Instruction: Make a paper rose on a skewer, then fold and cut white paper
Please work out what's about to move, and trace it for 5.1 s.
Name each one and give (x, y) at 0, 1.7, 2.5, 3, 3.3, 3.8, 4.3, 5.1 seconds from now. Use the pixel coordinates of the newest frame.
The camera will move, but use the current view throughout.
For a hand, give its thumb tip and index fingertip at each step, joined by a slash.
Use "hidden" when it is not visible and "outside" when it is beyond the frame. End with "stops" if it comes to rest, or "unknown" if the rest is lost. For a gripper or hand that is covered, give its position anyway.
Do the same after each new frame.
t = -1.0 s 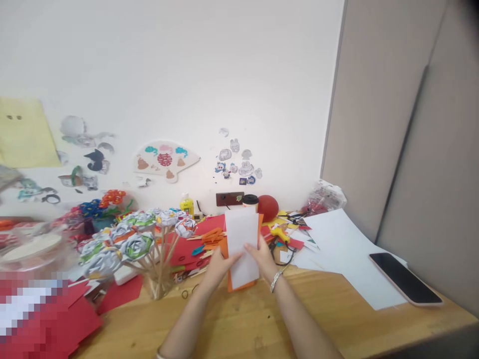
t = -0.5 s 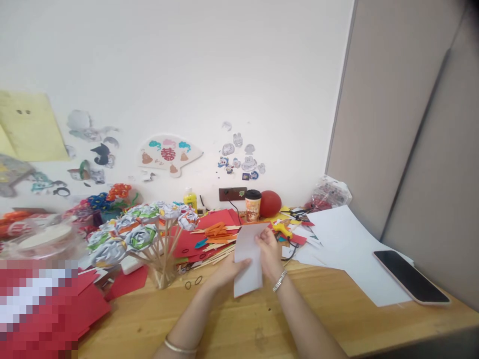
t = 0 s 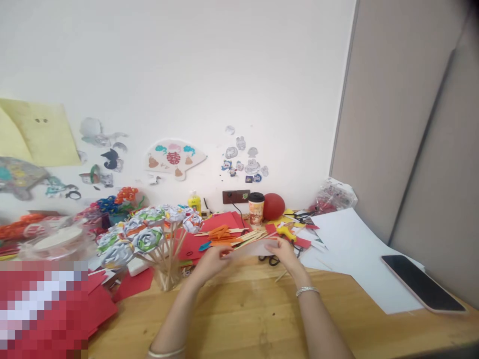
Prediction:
stack of small white and orange papers: (251, 248) (221, 221) stops
large white paper sheet: (361, 255) (361, 255) (361, 255) (362, 247) (333, 231) (292, 273) (290, 283) (273, 268)
narrow white paper piece: hidden hidden hidden hidden (335, 216) (287, 251) (281, 253) (279, 261)
black smartphone in pink case: (421, 283) (421, 283) (410, 268) (408, 269) (416, 271) (427, 282) stops
left hand: (231, 260)/(234, 253) (227, 251)/(225, 254) (353, 256)/(351, 255) (348, 242)/(344, 241) (330, 220)/(328, 217) (279, 252)/(277, 250) (271, 255)/(274, 253) (253, 253)/(253, 251)
right hand: (264, 246)/(262, 242) (233, 219)/(235, 214) (397, 268)/(425, 274) (398, 270)/(426, 275) (404, 272)/(429, 277) (302, 263)/(302, 257) (281, 252)/(282, 248) (279, 251)/(277, 247)

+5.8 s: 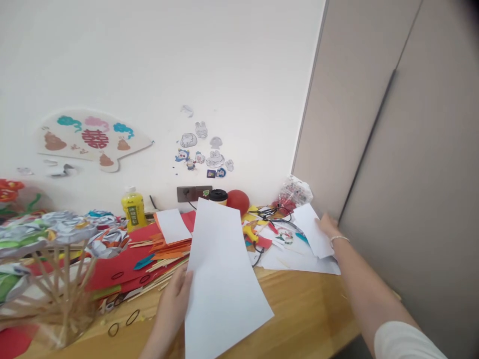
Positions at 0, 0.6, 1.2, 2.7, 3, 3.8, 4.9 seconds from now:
large white paper sheet: (221, 279) (244, 289) (218, 307) (211, 298) (216, 327) (243, 337) (234, 342)
narrow white paper piece: (313, 230) (322, 241) stops
left hand: (196, 269)/(197, 262) (200, 285)/(213, 289) (147, 349)/(150, 329) outside outside outside/(212, 341) (211, 321)/(213, 303)
right hand: (313, 212)/(318, 209) (269, 235)/(264, 229) (270, 305)/(266, 295) (251, 335)/(248, 318) (266, 349)/(262, 325) outside/(281, 353) outside

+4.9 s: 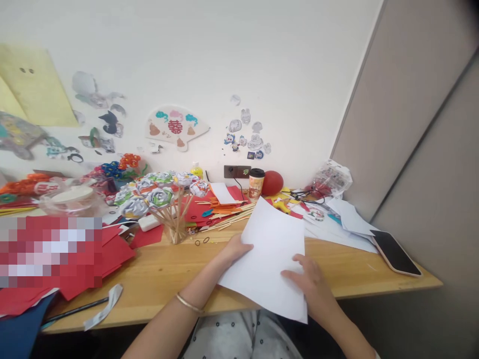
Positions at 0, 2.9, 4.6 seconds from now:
large white paper sheet: (271, 259) (261, 244) (266, 232)
left hand: (255, 247)/(256, 239) (229, 250)/(226, 237) (243, 237)/(245, 239)
right hand: (293, 279)/(283, 274) (301, 249)/(300, 235) (301, 251)/(301, 235)

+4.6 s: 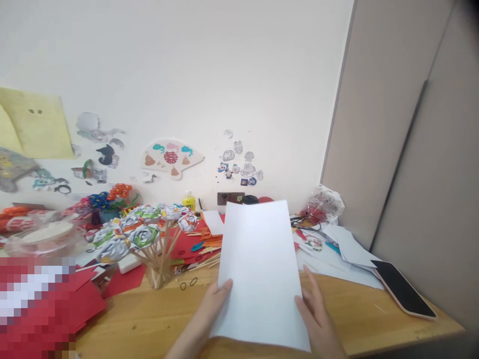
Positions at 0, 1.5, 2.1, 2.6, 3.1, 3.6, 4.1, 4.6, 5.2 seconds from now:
large white paper sheet: (260, 271) (264, 297) (263, 296) (262, 297) (263, 296) (266, 296) (267, 296) (265, 297) (270, 293)
left hand: (235, 279)/(238, 280) outside/(252, 327) outside/(249, 329) outside/(242, 335) outside/(241, 337) outside/(242, 337) outside/(243, 339) outside/(250, 328) outside/(248, 332)
right hand: (300, 295)/(299, 272) (272, 287)/(268, 283) (270, 284)/(266, 279) (270, 284)/(268, 279) (271, 284)/(268, 279) (271, 285)/(259, 275) (269, 285)/(260, 278) (269, 284)/(259, 279) (251, 287)/(245, 281)

